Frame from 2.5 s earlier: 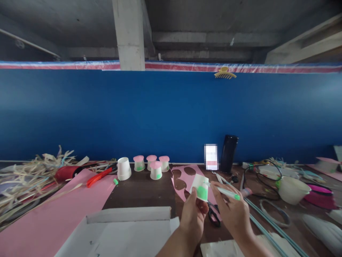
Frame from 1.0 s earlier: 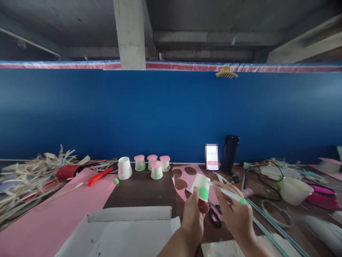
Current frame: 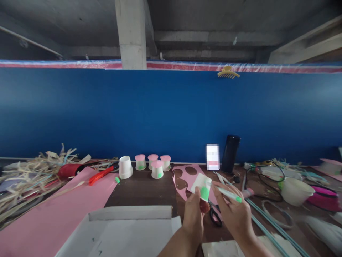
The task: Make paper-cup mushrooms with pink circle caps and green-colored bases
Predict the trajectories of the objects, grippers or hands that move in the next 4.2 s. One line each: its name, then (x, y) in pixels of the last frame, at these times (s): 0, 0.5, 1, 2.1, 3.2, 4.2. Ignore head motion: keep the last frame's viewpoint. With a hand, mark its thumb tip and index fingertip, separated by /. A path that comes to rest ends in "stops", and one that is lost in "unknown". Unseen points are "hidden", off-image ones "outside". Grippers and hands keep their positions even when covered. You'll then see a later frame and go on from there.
left hand: (197, 187)/(203, 197) (196, 188)/(202, 197) (197, 186)/(202, 193) (195, 187)/(199, 192) (196, 187)/(201, 192) (197, 187)/(202, 197)

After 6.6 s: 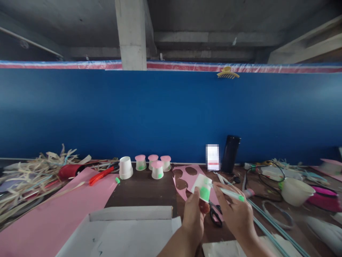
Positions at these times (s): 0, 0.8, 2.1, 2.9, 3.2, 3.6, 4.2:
white paper cup with green coloring: (203, 187) (186, 176) (178, 173) (181, 174) stops
white marker with green end: (230, 193) (233, 192) (219, 192) stops
left hand: (196, 186)/(201, 195) (180, 179)/(184, 181) (173, 180)/(176, 181) (174, 180)/(177, 181) (174, 179)/(178, 180) stops
right hand: (216, 190)/(214, 186) (222, 189)/(221, 180) (211, 193)/(207, 187) stops

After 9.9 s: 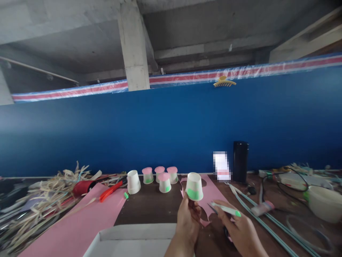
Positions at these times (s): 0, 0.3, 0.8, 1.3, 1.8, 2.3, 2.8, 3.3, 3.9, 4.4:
white paper cup with green coloring: (194, 186) (194, 186) (195, 187) (195, 187) (198, 189) (205, 192) stops
white marker with green end: (227, 209) (226, 209) (226, 209) (227, 206) (234, 204) (229, 210) (227, 211) (230, 210) (226, 212) (229, 211)
left hand: (185, 191)/(191, 192) (185, 191)/(191, 192) (186, 192)/(191, 192) (186, 192)/(190, 193) (191, 193)/(193, 194) (199, 198)/(202, 199) (200, 199)/(202, 201) (201, 199)/(204, 202) (201, 199)/(205, 201) (202, 200)/(207, 202)
right hand: (217, 210)/(213, 202) (217, 210)/(213, 203) (217, 210)/(213, 203) (220, 206)/(221, 216) (225, 203)/(222, 204) (220, 210)/(214, 199) stops

